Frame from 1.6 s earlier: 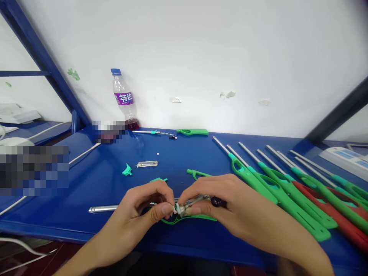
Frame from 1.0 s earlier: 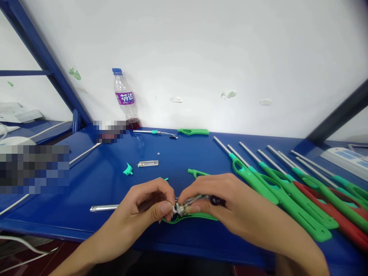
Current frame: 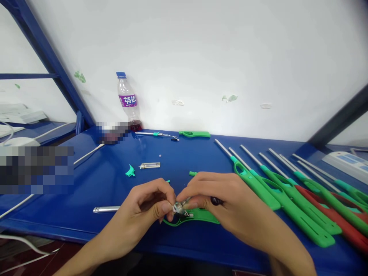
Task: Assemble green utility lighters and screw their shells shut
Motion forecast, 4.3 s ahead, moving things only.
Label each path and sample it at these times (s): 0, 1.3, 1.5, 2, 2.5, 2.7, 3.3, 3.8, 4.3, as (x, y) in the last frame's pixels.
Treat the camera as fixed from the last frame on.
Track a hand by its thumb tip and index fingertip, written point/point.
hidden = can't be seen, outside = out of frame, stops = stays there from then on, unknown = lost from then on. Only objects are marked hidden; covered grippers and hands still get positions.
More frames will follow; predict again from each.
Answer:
clear fuel tank: (183, 205) (179, 190) (179, 191) (178, 193) (177, 196) (177, 195) (175, 191) (183, 181) (193, 184)
small screwdriver with dark red handle: (216, 201) (208, 192) (208, 193) (207, 194) (210, 195) (209, 194) (205, 190) (208, 186) (204, 186)
tiny white plastic part: (175, 208) hidden hidden hidden hidden hidden (166, 193) (168, 191) (149, 174)
left hand: (176, 197)/(172, 209) (173, 190)/(171, 197) (173, 191)/(171, 196) (175, 193)/(174, 197) (169, 194)/(174, 208) (168, 193)/(173, 208) (165, 191)/(168, 209) (164, 187)/(166, 200) (144, 171)/(150, 175)
right hand: (190, 198)/(174, 206) (183, 188)/(171, 188) (182, 188)/(170, 192) (182, 186)/(171, 195) (178, 187)/(171, 197) (179, 187)/(170, 193) (177, 183)/(170, 193) (182, 177)/(178, 181) (192, 185)/(184, 184)

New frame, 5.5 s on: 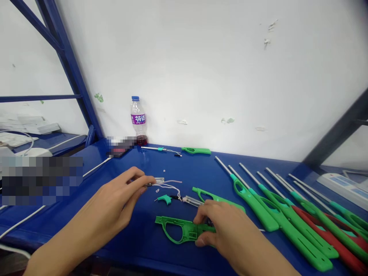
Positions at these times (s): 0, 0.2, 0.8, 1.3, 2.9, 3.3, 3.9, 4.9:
assembled green utility lighter: (252, 201) (252, 201) (252, 201) (253, 201) hidden (169, 228) (181, 222) (186, 217)
green lighter shell half, hollow side up: (188, 230) (189, 228) (192, 228) (199, 225) (198, 217) (199, 192) stops
green lighter shell half, smooth side up: (219, 200) (219, 200) (219, 200) (219, 200) (219, 200) (219, 185) (212, 177) (212, 177)
metal nozzle tube with teal collar and wires: (151, 182) (147, 167) (159, 172) (153, 171) stops
small screwdriver with dark red handle: hidden hidden hidden hidden (237, 226) (224, 206) (225, 212) (225, 194)
teal trigger piece with pin: (165, 199) (165, 199) (165, 199) (165, 199) (165, 199) (174, 181) (179, 180) (179, 180)
left hand: (147, 185)/(158, 180) (148, 169)/(155, 169) (158, 174)/(162, 177) (190, 237)/(204, 226) unknown
right hand: (202, 241)/(195, 226) (203, 238)/(195, 225) (214, 203)/(213, 200) (250, 201)/(254, 201) (206, 223)/(229, 258) (204, 199)/(201, 205) (232, 162)/(248, 200) (215, 168)/(230, 203)

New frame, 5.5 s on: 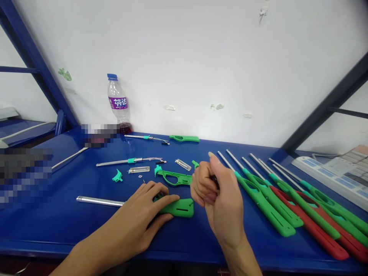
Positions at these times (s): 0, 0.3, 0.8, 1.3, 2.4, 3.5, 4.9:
small screwdriver with dark red handle: (213, 181) (211, 181) (207, 182) (201, 185) (197, 186) (194, 181) (195, 181)
right hand: (205, 153)/(215, 194) (192, 155)/(204, 193) (202, 153)/(209, 194) (203, 154)/(199, 177) (195, 159)/(195, 179) (191, 159)/(187, 163) (194, 156)/(191, 165)

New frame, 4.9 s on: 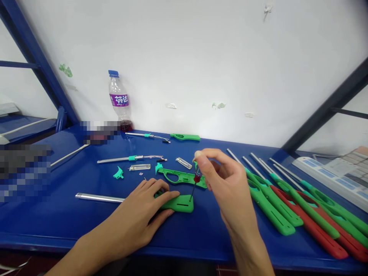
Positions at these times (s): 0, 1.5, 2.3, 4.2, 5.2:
small screwdriver with dark red handle: (197, 177) (207, 177) (200, 175) (205, 169) (204, 180)
left hand: (170, 207)/(182, 196) (171, 206)/(180, 190) (168, 205)/(182, 193) (167, 207)/(180, 193) (169, 214)/(183, 200)
right hand: (197, 152)/(193, 162) (202, 149)/(192, 169) (203, 148)/(195, 168) (204, 149)/(195, 153) (212, 156)/(206, 173)

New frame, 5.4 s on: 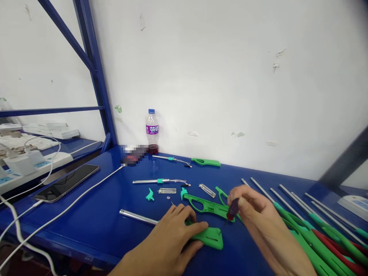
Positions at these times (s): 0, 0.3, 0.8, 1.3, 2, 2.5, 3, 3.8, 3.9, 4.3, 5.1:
small screwdriver with dark red handle: (232, 212) (232, 207) (228, 223) (237, 213) (230, 200) (241, 205) (237, 209) (232, 203) (232, 202) (226, 202) (233, 210)
right hand: (234, 193)/(233, 201) (237, 188)/(232, 199) (247, 184)/(249, 204) (244, 191)/(241, 203) (221, 197)/(226, 189) (236, 206)/(232, 198) (239, 199)/(230, 201) (226, 201)/(222, 192) (226, 202)/(219, 194) (219, 200)/(217, 195) (230, 199)/(224, 191)

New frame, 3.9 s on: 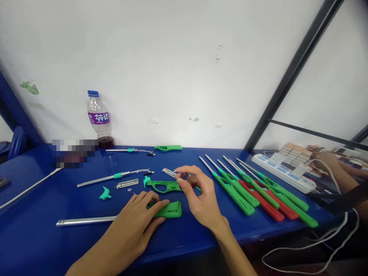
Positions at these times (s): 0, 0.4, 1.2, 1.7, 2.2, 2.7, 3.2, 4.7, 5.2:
small screwdriver with dark red handle: (184, 179) (179, 180) (185, 184) (183, 182) (184, 180) (187, 174) (191, 193) (186, 190) (176, 194)
left hand: (160, 214)/(170, 205) (161, 215)/(171, 205) (161, 214)/(171, 204) (161, 215)/(170, 205) (161, 214)/(170, 204) (162, 213)/(171, 203) (161, 214)/(171, 203) (163, 216)/(173, 205) (151, 203)/(159, 209)
right hand: (180, 180)/(174, 174) (174, 180)/(172, 176) (182, 176)/(177, 171) (180, 177)/(175, 168) (181, 176)/(177, 169) (184, 171)/(174, 165) (181, 197)/(180, 202) (174, 194)/(176, 200) (159, 201)/(161, 204)

